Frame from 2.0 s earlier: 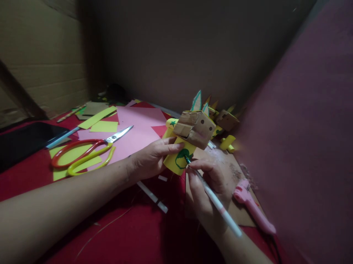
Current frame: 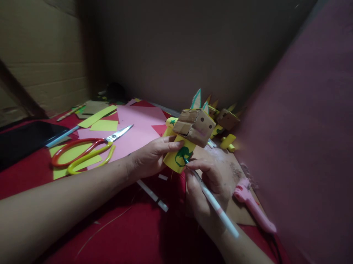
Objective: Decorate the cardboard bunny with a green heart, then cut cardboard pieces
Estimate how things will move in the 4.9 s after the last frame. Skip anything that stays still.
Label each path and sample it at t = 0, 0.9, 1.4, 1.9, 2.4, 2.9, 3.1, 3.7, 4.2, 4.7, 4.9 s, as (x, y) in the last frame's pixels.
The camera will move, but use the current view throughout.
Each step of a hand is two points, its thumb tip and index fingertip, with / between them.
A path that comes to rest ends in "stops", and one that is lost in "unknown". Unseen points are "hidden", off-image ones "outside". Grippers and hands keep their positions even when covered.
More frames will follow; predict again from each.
right hand: (190, 174)/(188, 170) (188, 175)/(186, 172) (187, 175)/(185, 171) (187, 174)/(185, 171) (188, 175)/(185, 172) (187, 176)/(183, 176) (188, 176)/(185, 178) (188, 175)/(184, 174) (188, 177)/(184, 179) (188, 177)/(186, 177) (191, 175)/(188, 175)

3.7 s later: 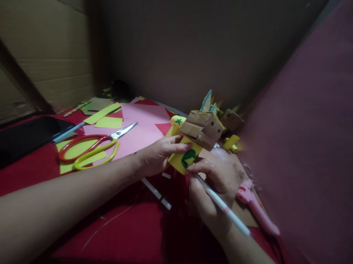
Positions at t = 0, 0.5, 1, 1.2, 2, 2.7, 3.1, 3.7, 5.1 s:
cardboard bunny with green-edged ears and yellow body: (194, 137) (194, 137) (194, 137) (194, 137) (194, 137) (193, 137) (193, 135) (192, 132) (192, 130)
white marker with green tip: (218, 201) (221, 202) (221, 202) (220, 200) (221, 200) (225, 199) (221, 198) (218, 195) (214, 190)
left hand: (194, 147)/(199, 147) (195, 146)/(199, 146) (195, 146)/(199, 146) (194, 146)/(199, 146) (195, 147)/(199, 146) (194, 143)/(202, 143) (193, 146)/(198, 149) (188, 137)/(196, 146) (186, 136)/(194, 146)
right hand: (192, 174)/(189, 173) (192, 176)/(189, 178) (193, 176)/(191, 176) (196, 174)/(193, 174) (199, 175)/(195, 173) (201, 172)/(199, 170) (200, 173)/(200, 167) (196, 176)/(193, 170) (195, 173)/(196, 164)

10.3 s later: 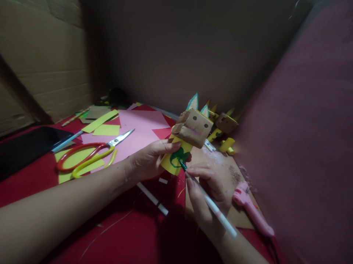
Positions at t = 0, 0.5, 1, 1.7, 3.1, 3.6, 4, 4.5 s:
white marker with green tip: (208, 199) (206, 200) (209, 198) (206, 200) (204, 203) (207, 203) (210, 204) (226, 199)
left hand: (181, 143)/(190, 152) (182, 145)/(190, 153) (181, 144)/(189, 152) (184, 147)/(191, 152) (185, 148)/(191, 152) (186, 148)/(191, 154) (186, 148)/(191, 152) (181, 142)/(187, 144)
right hand: (191, 181)/(189, 174) (189, 182)/(187, 176) (191, 180)/(189, 173) (189, 180)/(186, 176) (186, 184)/(182, 179) (189, 183)/(184, 179) (191, 184)/(187, 180) (213, 175)/(207, 166)

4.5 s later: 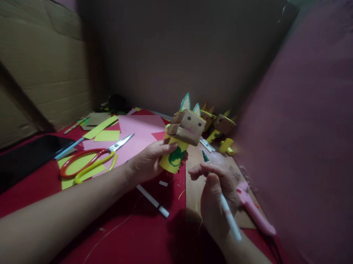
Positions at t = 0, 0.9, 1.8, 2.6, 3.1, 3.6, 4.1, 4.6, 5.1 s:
cardboard bunny with green-edged ears and yellow body: (183, 136) (175, 130) (172, 136) (171, 139) (175, 145) (180, 148) (181, 149) (179, 148) (185, 147)
white marker with green tip: (222, 198) (212, 197) (199, 173) (227, 208) (221, 200) (221, 197) (220, 193) stops
left hand: (178, 144)/(185, 146) (169, 139)/(179, 143) (179, 146)/(184, 143) (182, 150)/(187, 140) (183, 157)/(189, 154) (190, 164)/(194, 159) (194, 174)/(196, 164) (197, 184)/(187, 156) (192, 181)/(189, 160)
right hand: (210, 175)/(204, 166) (194, 178)/(197, 166) (180, 165)/(193, 152) (209, 180)/(209, 164) (196, 185)/(209, 174) (196, 182)/(212, 169) (199, 179)/(211, 170) (197, 181)/(208, 170) (197, 182)/(208, 172)

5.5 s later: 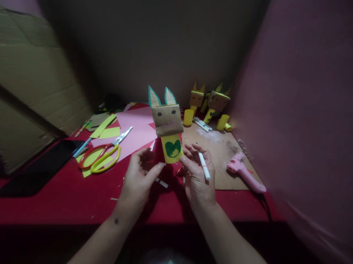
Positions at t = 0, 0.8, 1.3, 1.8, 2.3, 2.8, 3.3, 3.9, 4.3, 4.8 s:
cardboard bunny with green-edged ears and yellow body: (169, 128) (169, 128) (179, 128) (179, 128) (177, 126) (177, 125) (178, 126) stops
white marker with green tip: (204, 164) (202, 165) (205, 168) (210, 189) (203, 188) (201, 185) stops
left hand: (164, 161)/(155, 150) (173, 160)/(171, 153) (169, 157)/(170, 151) (169, 156)/(172, 149) (169, 158)/(170, 148) (169, 159)/(170, 149) (169, 159)/(170, 148) (169, 159)/(170, 148) (169, 160)/(170, 149) (170, 160)/(170, 151)
right hand: (183, 156)/(195, 147) (181, 156)/(193, 147) (188, 158)/(194, 150) (199, 169)/(189, 161) (188, 170)/(188, 162) (186, 166)/(186, 161) (186, 166)/(185, 162) (184, 166)/(183, 163) (183, 167)/(181, 164) (181, 167)/(179, 165)

